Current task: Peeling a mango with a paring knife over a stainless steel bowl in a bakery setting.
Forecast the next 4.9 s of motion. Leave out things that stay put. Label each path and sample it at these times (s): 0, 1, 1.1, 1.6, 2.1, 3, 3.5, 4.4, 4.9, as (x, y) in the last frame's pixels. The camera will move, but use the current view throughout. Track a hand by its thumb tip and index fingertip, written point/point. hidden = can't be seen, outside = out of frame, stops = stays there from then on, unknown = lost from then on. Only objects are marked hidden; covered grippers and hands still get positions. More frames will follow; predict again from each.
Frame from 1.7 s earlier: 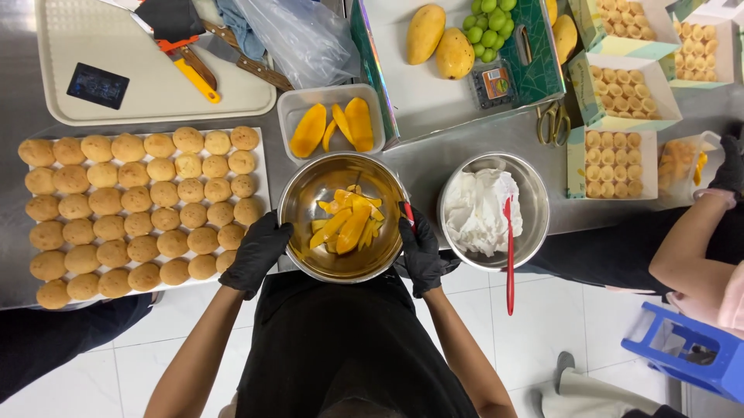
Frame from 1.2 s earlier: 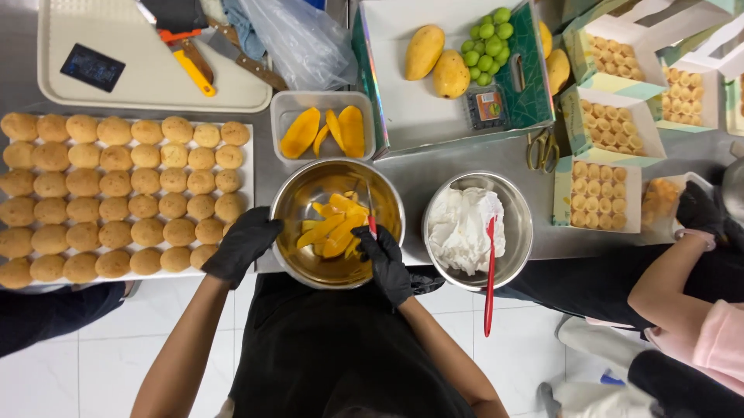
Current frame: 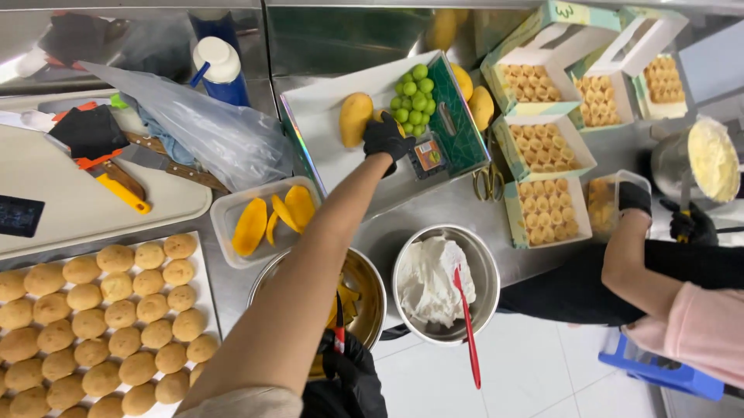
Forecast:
red-handled paring knife: (339, 327) (383, 318) (370, 329) (332, 357) (330, 357) (338, 353) (346, 371) (348, 382) (363, 355)
speckled yellow mango: (386, 123) (340, 222) (333, 264) (296, 328) (304, 333) (303, 347) (301, 368) (309, 394) (325, 415)
left hand: (414, 141)/(388, 110) (321, 186)/(346, 196) (306, 227)/(331, 234) (256, 297)/(300, 286) (267, 314)/(302, 294) (268, 326)/(297, 298) (277, 340)/(313, 302) (298, 372)/(329, 337) (317, 399)/(343, 348)
right hand: (333, 354)/(327, 337) (393, 339)/(378, 333) (382, 349)/(378, 333) (345, 366)/(345, 349) (344, 366)/(347, 346) (355, 360)/(358, 340) (364, 375)/(362, 355) (369, 386)/(366, 365) (387, 374)/(384, 354)

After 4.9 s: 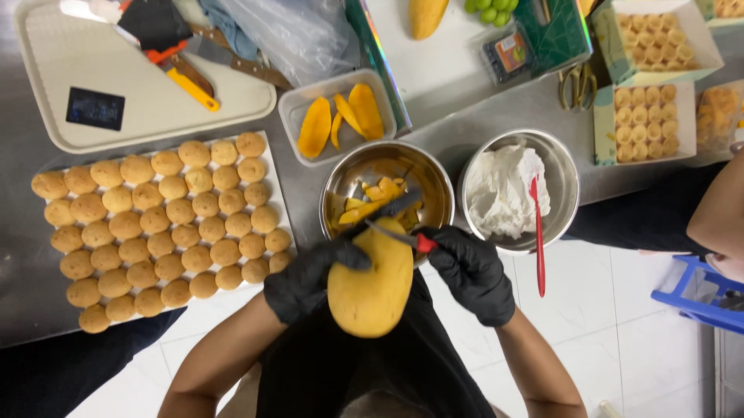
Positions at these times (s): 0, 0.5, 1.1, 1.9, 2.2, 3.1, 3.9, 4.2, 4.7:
red-handled paring knife: (412, 240) (411, 214) (392, 253) (399, 246) (400, 244) (417, 223) (378, 242) stops
speckled yellow mango: (371, 279) (356, 235) (356, 241) (357, 261) (359, 270) (351, 230) (357, 209) (354, 214) (352, 221)
left hand: (364, 264)/(392, 232) (343, 200)/(361, 200) (349, 207)/(372, 199) (358, 228)/(388, 219) (359, 241)/(386, 226) (334, 204)/(363, 191) (335, 178)/(361, 173) (333, 186)/(353, 179) (333, 194)/(359, 186)
right hand: (433, 261)/(433, 243) (404, 237)/(410, 211) (408, 261)/(406, 231) (413, 252)/(414, 224) (415, 252)/(410, 221) (433, 233)/(427, 216) (396, 247)/(398, 220) stops

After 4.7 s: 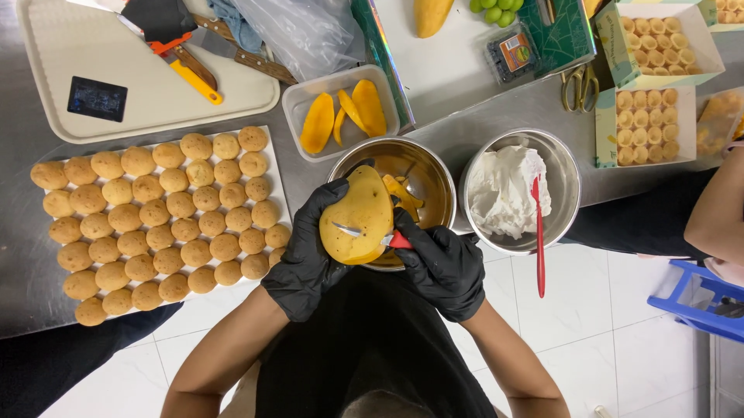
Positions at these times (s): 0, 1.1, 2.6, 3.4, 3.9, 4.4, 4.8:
red-handled paring knife: (385, 239) (398, 237) (392, 251) (386, 248) (390, 253) (398, 249) (398, 247)
speckled yellow mango: (357, 217) (359, 262) (360, 208) (361, 224) (358, 236) (355, 246) (361, 258)
left hand: (338, 190)/(364, 182) (356, 244)/(386, 212) (341, 170)/(359, 167) (350, 189)/(378, 172) (350, 202)/(382, 176) (341, 219)/(362, 209) (354, 235)/(395, 193)

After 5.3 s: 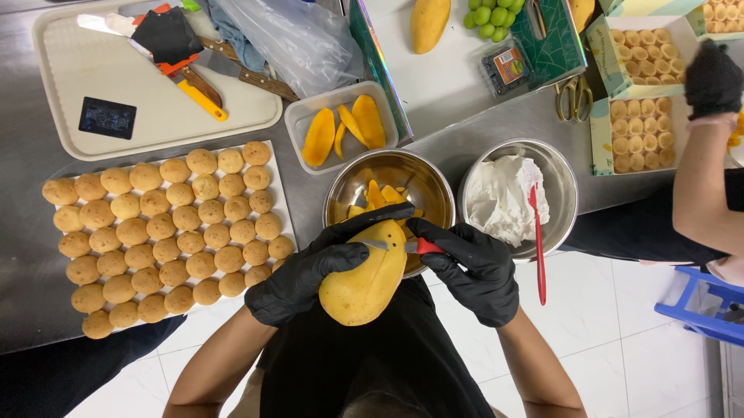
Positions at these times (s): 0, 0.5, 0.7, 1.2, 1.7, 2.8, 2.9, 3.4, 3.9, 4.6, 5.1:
red-handled paring knife: (410, 246) (410, 235) (399, 226) (415, 199) (356, 256) (366, 257) (362, 257) (364, 264) (369, 260) (372, 255) (395, 223)
speckled yellow mango: (363, 273) (356, 282) (356, 279) (332, 225) (340, 224) (338, 245) (339, 245) (327, 255) (330, 266) (341, 281) (351, 283)
left hand: (362, 251)/(395, 220) (362, 275)/(390, 232) (368, 270)/(395, 219) (310, 197)/(337, 189) (321, 193)/(337, 188) (325, 219)/(343, 196) (323, 220)/(343, 195) (317, 226)/(343, 194) (320, 226)/(348, 204) (335, 239)/(367, 220) (354, 249)/(370, 206)
right hand: (423, 259)/(423, 222) (422, 248)/(421, 224) (411, 244)/(405, 226) (409, 226)/(423, 187) (379, 257)/(375, 226) (382, 258)/(377, 226) (380, 257)/(373, 226) (381, 263)/(375, 234) (383, 264)/(380, 232) (389, 261)/(383, 229) (405, 238)/(400, 208)

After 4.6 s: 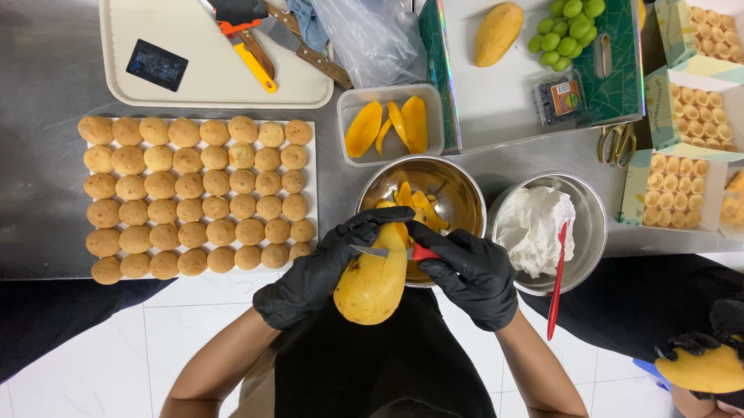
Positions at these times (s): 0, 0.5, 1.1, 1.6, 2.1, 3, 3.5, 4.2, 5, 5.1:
red-handled paring knife: (405, 253) (428, 226) (434, 229) (406, 254) (395, 251) (408, 258) (415, 256) (428, 260) (414, 260) (411, 260)
speckled yellow mango: (372, 274) (382, 278) (364, 216) (376, 211) (382, 219) (380, 239) (377, 254) (382, 267) (372, 253) (371, 254)
left hand: (375, 231)/(405, 218) (393, 244)/(411, 204) (352, 178)/(377, 177) (361, 174)/(380, 169) (370, 188)/(385, 176) (385, 211)/(396, 188) (376, 210)/(400, 200) (376, 208)/(413, 209) stops
right hand: (420, 262)/(421, 230) (435, 241)/(436, 211) (448, 238)/(445, 207) (424, 259)/(427, 227) (418, 252)/(424, 225) (423, 263)/(426, 230) (432, 262)/(431, 229) (439, 269)/(437, 236) (431, 267)/(429, 234) (426, 266)/(428, 235)

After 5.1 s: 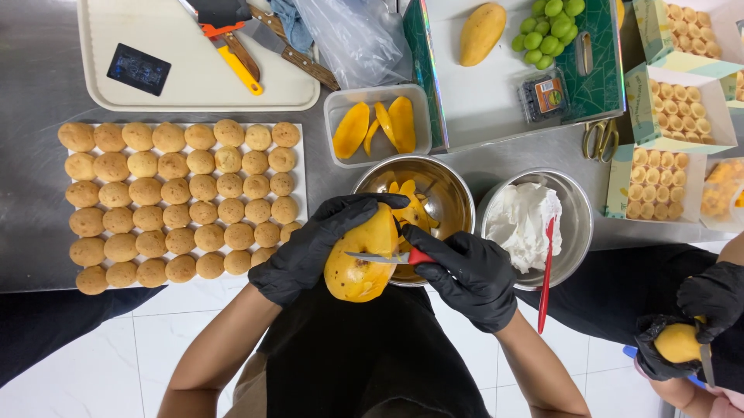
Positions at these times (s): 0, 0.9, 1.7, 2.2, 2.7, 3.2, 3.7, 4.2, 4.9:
red-handled paring knife: (401, 259) (407, 249) (439, 240) (426, 209) (404, 254) (400, 254) (403, 253) (401, 248) (409, 250)
speckled yellow mango: (362, 254) (368, 270) (367, 255) (366, 250) (374, 212) (373, 215) (376, 227) (375, 237) (369, 260)
left hand: (369, 208)/(401, 206) (378, 219)/(412, 220) (362, 218)/(379, 206) (383, 216)/(401, 205) (363, 179)/(380, 175) (359, 184)/(372, 163) (373, 200)/(383, 173) (374, 201)/(393, 184) (367, 210)/(399, 208)
right hand: (416, 265)/(417, 233) (422, 255)/(424, 225) (463, 242)/(435, 238) (413, 231)/(410, 214) (417, 260)/(422, 229) (415, 258)/(421, 229) (415, 257)/(420, 227) (414, 254)/(420, 224) (422, 258)/(422, 226)

